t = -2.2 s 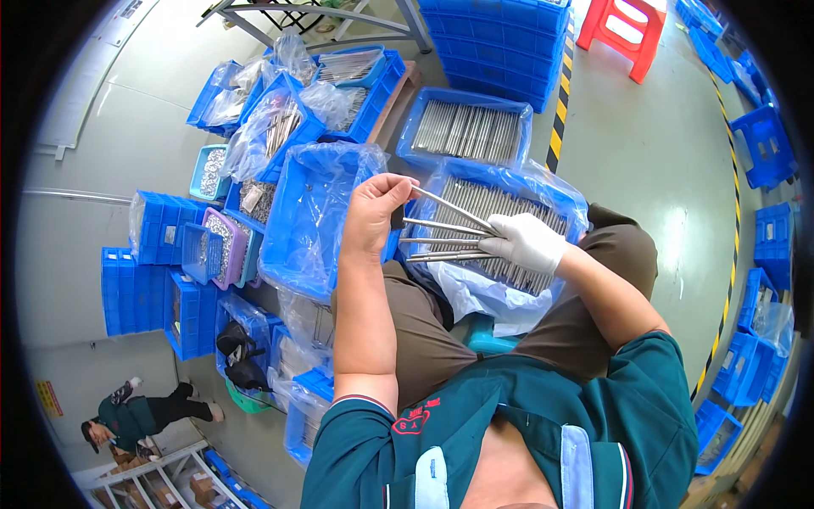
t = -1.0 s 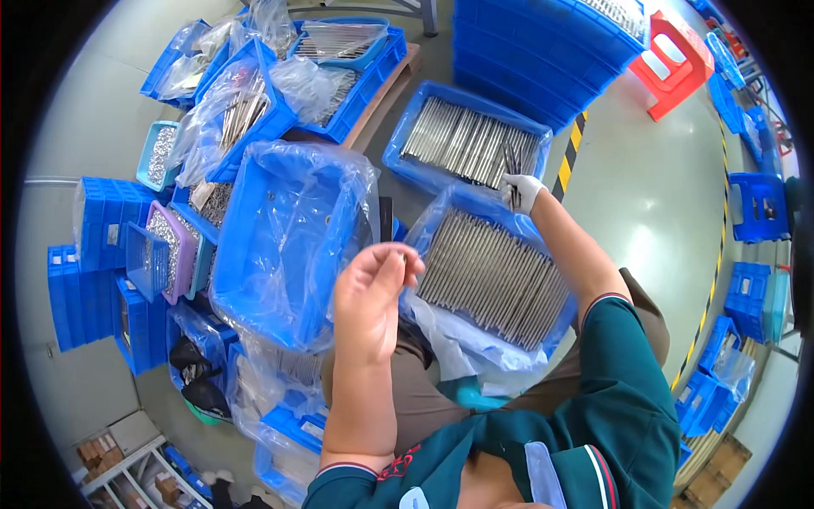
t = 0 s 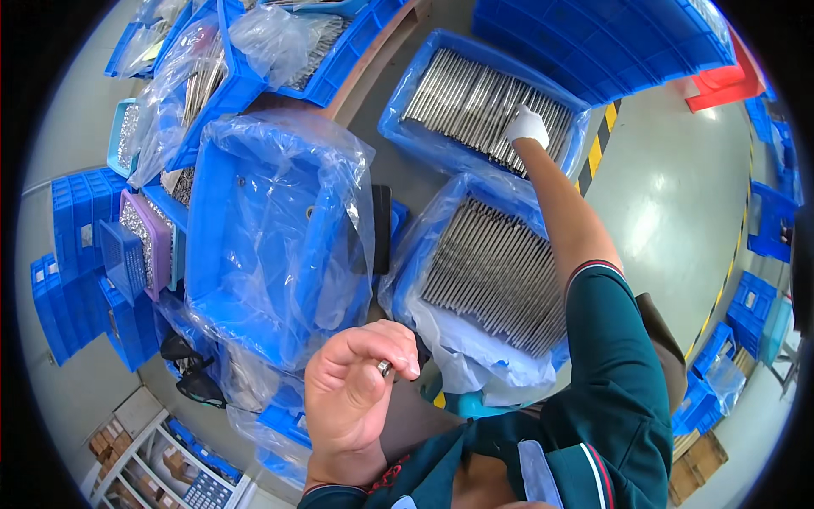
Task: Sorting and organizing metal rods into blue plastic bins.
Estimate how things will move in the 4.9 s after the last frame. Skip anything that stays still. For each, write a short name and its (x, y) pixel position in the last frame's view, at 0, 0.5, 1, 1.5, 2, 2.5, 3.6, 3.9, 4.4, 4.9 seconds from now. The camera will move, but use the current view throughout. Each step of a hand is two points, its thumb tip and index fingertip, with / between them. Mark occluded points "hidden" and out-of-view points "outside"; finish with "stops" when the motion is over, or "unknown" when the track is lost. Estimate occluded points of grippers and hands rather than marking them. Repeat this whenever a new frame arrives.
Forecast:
bunch of metal rods: hidden hidden hidden hidden hidden (559, 275) (616, 370) (611, 343) (604, 415) (571, 368)
small metal nut: (384, 368) (396, 374) (383, 366) (370, 359) (358, 352) hidden hidden hidden hidden hidden
left hand: (374, 378)/(402, 362) (380, 382)/(407, 358) (390, 361)/(415, 343) (359, 371)/(385, 354) (343, 358)/(367, 341) unknown
right hand: (520, 124)/(521, 114) (549, 130)/(552, 121) (574, 275)/(581, 276) (549, 294)/(565, 302) (547, 294)/(559, 294) (549, 294)/(553, 294) (501, 437)/(515, 428) (495, 400)/(500, 395) (556, 451)/(555, 423) (570, 397)/(555, 389)

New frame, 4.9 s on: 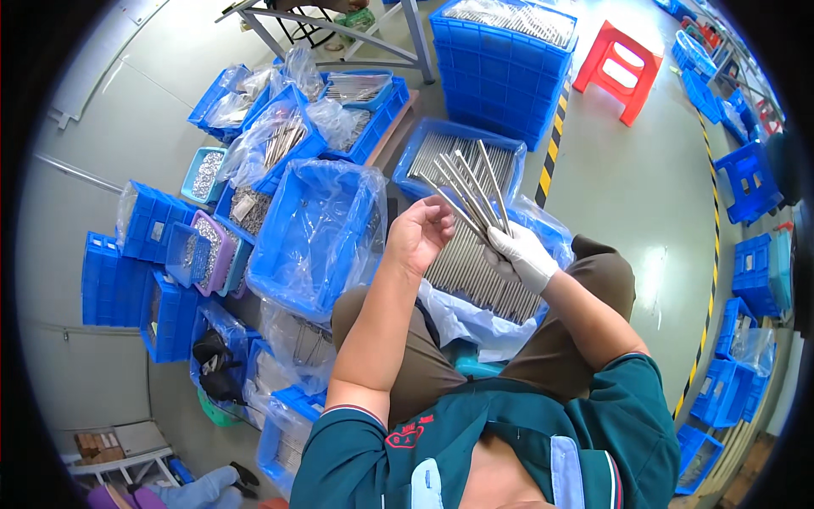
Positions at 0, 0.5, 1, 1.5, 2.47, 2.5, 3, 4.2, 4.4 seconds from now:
bunch of metal rods: (480, 207) (475, 208) (491, 204) (520, 200) (494, 226) (485, 229) (461, 297) (476, 208) (477, 208)
left hand: (436, 208)/(443, 197) (445, 209)/(453, 198) (384, 183)/(390, 183) (503, 243)/(513, 235) (450, 208)/(446, 226) (443, 205)/(438, 223) (460, 229)/(444, 241) (406, 191)/(412, 183) (406, 193)/(415, 183)
right hand: (489, 228)/(488, 242) (488, 232)/(488, 242) (490, 233)/(493, 242) (510, 209)/(510, 225) (546, 176)/(537, 176) (540, 188)/(530, 189) (473, 312)/(464, 332) (488, 240)/(495, 248) (489, 239)/(498, 246)

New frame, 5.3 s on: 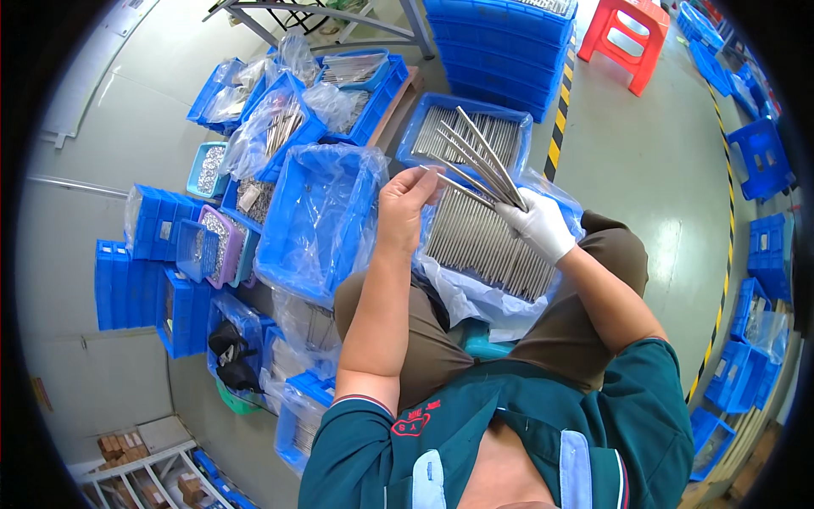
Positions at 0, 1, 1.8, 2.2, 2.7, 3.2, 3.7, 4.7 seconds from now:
bunch of metal rods: (487, 174) (483, 182) (479, 189) (474, 197) (475, 203) (472, 208) (471, 210) (467, 221)
left hand: (433, 173)/(440, 171) (418, 170)/(424, 167) (394, 162)/(402, 162) (407, 171)/(414, 170) (424, 184)/(427, 185) (415, 177)/(420, 174) (429, 188)/(432, 183) (414, 181)/(419, 180)
right hand: (499, 206)/(505, 214) (499, 215)/(511, 213) (500, 219)/(506, 219) (495, 225)/(498, 233) (499, 223)/(498, 233) (496, 225)/(496, 234) (497, 226)/(497, 228) (494, 234)/(496, 235)

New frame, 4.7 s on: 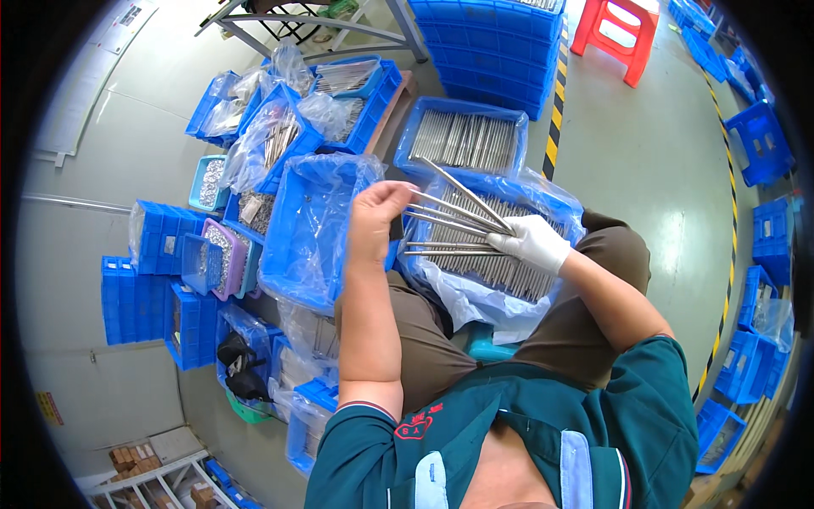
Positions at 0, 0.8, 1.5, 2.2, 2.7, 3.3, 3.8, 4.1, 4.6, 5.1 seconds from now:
bunch of metal rods: (463, 225) (463, 248) (493, 199) (457, 142) (464, 143) hidden hidden hidden hidden hidden
left hand: (407, 188)/(412, 187) (425, 201)/(431, 198) (367, 175)/(375, 174) (355, 185)/(374, 193) (352, 186)/(370, 189) (358, 192)/(378, 195) (358, 194)/(377, 197) (360, 193)/(379, 198) (367, 193)/(385, 197) (368, 193)/(387, 197)
right hand: (491, 238)/(493, 237) (489, 259)/(496, 256) (492, 204)/(490, 211) (453, 146)/(451, 149) (464, 162)/(467, 161) (452, 151)/(447, 143) (468, 164)/(469, 149) (483, 167)/(481, 151) (482, 163)/(486, 143) (491, 162)/(496, 145)

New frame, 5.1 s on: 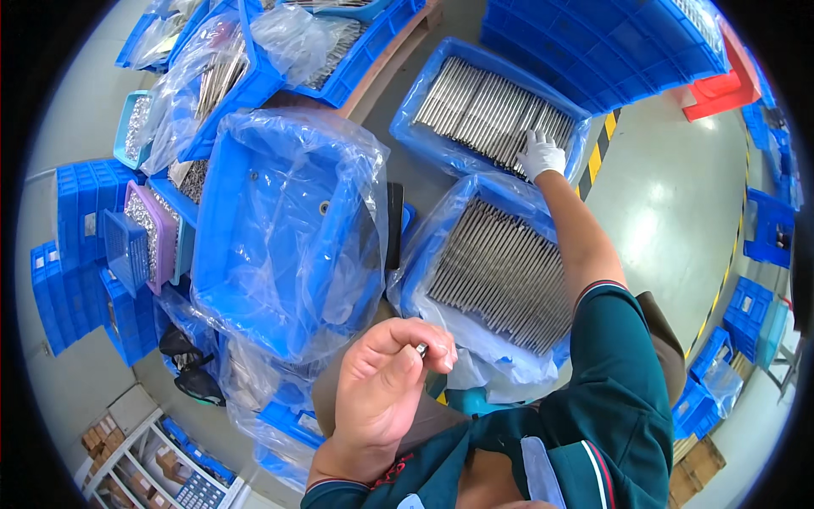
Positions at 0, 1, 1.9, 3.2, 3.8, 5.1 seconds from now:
bunch of metal rods: hidden hidden (540, 267) (558, 299) (587, 274) (572, 337)
left hand: (406, 357)/(437, 347) (391, 344)/(419, 332) (325, 338)/(351, 326) (434, 276)/(447, 281) (507, 264)/(536, 280) (513, 318)/(504, 311)
right hand: (521, 153)/(534, 133) (534, 282)/(546, 286) (532, 275)/(544, 275) (574, 264)/(558, 275) (567, 339)/(548, 341) (564, 365)/(559, 355)

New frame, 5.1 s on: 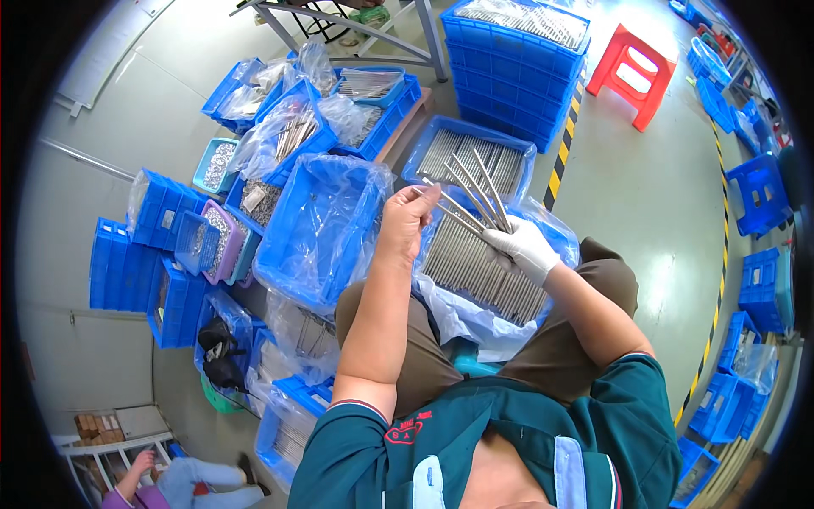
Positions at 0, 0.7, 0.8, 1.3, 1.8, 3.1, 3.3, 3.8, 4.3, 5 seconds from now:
bunch of metal rods: (481, 207) (464, 236) (469, 235) (454, 258) (500, 208) (468, 252) (468, 246) (478, 222) stops
left hand: (433, 187)/(431, 189) (388, 179)/(394, 184) (428, 191)/(440, 187) (364, 169)/(374, 172) (513, 248)/(518, 235) (439, 199)/(447, 188) (426, 196)/(429, 184) (415, 197)/(420, 183) (417, 204)/(427, 187) (417, 205)/(429, 204)
right hand: (486, 231)/(487, 236) (493, 257)/(486, 279) (498, 260)/(488, 286) (499, 280)/(492, 301) (508, 211)/(498, 233) (476, 270)/(476, 281) (477, 268)/(480, 272) (487, 250)/(493, 255) (487, 250)/(488, 251) (491, 254)/(493, 247)

